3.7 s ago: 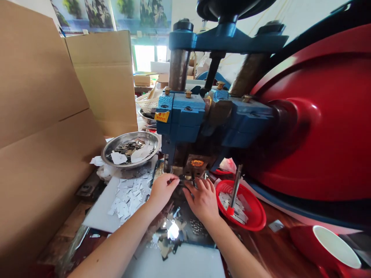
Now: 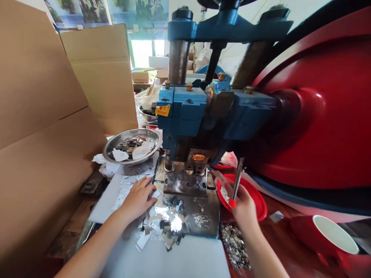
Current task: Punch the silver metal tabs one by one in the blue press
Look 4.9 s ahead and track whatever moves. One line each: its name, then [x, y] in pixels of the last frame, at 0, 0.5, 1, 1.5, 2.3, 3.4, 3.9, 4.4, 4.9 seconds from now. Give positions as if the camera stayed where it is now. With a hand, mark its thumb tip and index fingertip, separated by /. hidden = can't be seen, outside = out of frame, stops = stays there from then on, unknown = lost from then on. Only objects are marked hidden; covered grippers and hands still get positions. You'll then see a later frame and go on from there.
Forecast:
rectangular silver plate: hidden [154, 199] [169, 196] [175, 194] [178, 197] hidden [186, 178] stops
left hand: [154, 198]/[156, 191] [160, 198]/[159, 199] [162, 187]/[171, 189] [167, 184]/[179, 189] [169, 182]/[179, 186] [183, 174]/[186, 167] [175, 211]/[176, 204] [172, 202]/[175, 195] [175, 191]/[175, 187]
right hand: [224, 185]/[224, 186] [197, 201]/[195, 203] [191, 179]/[187, 177] [194, 182]/[189, 176] [190, 200]/[184, 198] [193, 176]/[192, 172] [211, 194]/[207, 193] [207, 195]/[203, 193] [195, 179]/[193, 180]

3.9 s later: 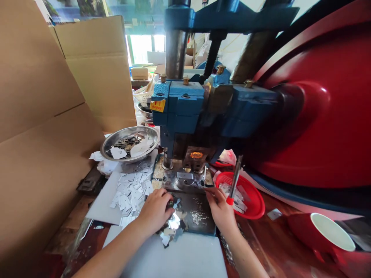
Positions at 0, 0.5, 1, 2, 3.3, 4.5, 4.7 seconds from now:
small silver metal tab: hidden hidden [174, 187] [184, 174] hidden hidden hidden
left hand: [172, 209]/[174, 201] [169, 200]/[173, 193] [172, 189]/[173, 184] [181, 172]/[182, 172] [159, 196]/[162, 199] [168, 220]/[171, 218] [171, 207]/[174, 199]
right hand: [209, 192]/[205, 190] [204, 193]/[201, 190] [193, 176]/[191, 177] [188, 182]/[186, 175] unknown

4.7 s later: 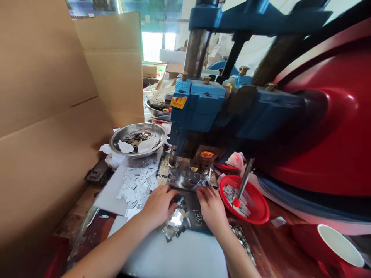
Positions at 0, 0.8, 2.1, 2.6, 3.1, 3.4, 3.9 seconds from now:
left hand: [175, 204]/[178, 197] [155, 189]/[155, 176] [187, 179]/[185, 177] [189, 173]/[193, 166] [178, 172]/[181, 169] [173, 205]/[176, 200] [176, 201]/[181, 197]
right hand: [198, 190]/[195, 191] [198, 177]/[196, 177] [197, 180]/[194, 179] [197, 173]/[194, 171] [202, 179]/[200, 176] [214, 193]/[210, 192] [208, 192]/[205, 192]

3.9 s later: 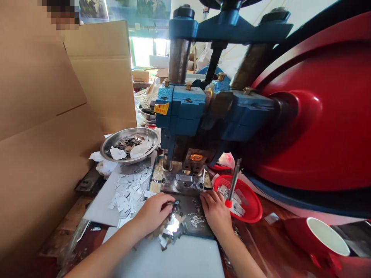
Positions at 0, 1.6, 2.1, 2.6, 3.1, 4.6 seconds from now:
rectangular silver plate: [184, 178] [184, 178] [184, 178] [184, 178] [219, 193] hidden
small silver metal tab: [176, 203] [182, 177] hidden hidden hidden hidden
left hand: [170, 206]/[175, 202] [179, 175]/[180, 174] [165, 176]/[168, 176] [158, 208]/[160, 208] [166, 220]/[165, 221] [168, 229]/[173, 230]
right hand: [203, 195]/[199, 195] [186, 184]/[185, 178] unknown

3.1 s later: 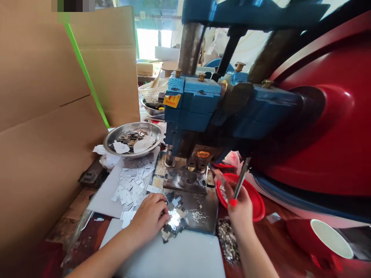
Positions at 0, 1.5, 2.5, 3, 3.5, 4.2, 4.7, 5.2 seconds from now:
rectangular silver plate: [154, 189] [154, 189] [177, 206] [178, 196] [182, 186] [188, 174] stops
left hand: [169, 214]/[168, 215] [170, 223]/[175, 224] [174, 200]/[173, 197] [178, 196]/[182, 189] [184, 171]/[186, 167] [177, 199]/[177, 197] [176, 205]/[176, 201] [176, 205]/[175, 201]
right hand: [223, 183]/[223, 184] [189, 191]/[184, 187] [176, 208]/[172, 198] [183, 198]/[182, 192] [192, 172]/[191, 171] [205, 189]/[202, 188] [205, 190]/[202, 185] [206, 192]/[203, 191]

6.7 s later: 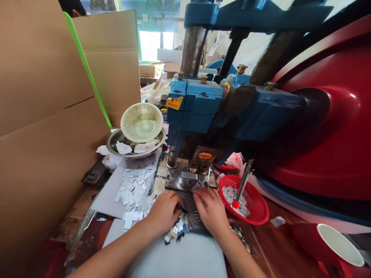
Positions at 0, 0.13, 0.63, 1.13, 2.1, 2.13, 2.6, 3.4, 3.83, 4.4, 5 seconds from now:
rectangular silver plate: hidden hidden hidden hidden hidden hidden hidden hidden hidden [160, 211] [166, 206]
small silver metal tab: [183, 209] [183, 209] [183, 186] [188, 174] hidden hidden hidden hidden hidden hidden hidden
left hand: [178, 210]/[181, 207] [178, 210]/[182, 209] [178, 183]/[183, 184] [185, 170]/[187, 172] [172, 178]/[177, 175] [171, 180]/[176, 176] [153, 196]/[158, 193] [150, 205]/[155, 199] [149, 211]/[149, 209] [158, 203]/[162, 198] [164, 202]/[164, 199]
right hand: [194, 196]/[190, 194] [189, 209]/[187, 209] [199, 192]/[195, 189] [200, 181]/[190, 174] [236, 201]/[224, 195] [241, 204]/[226, 197] [238, 199]/[226, 192] [235, 196]/[236, 192] [210, 207]/[207, 203] [196, 210]/[193, 211] [196, 214]/[192, 216]

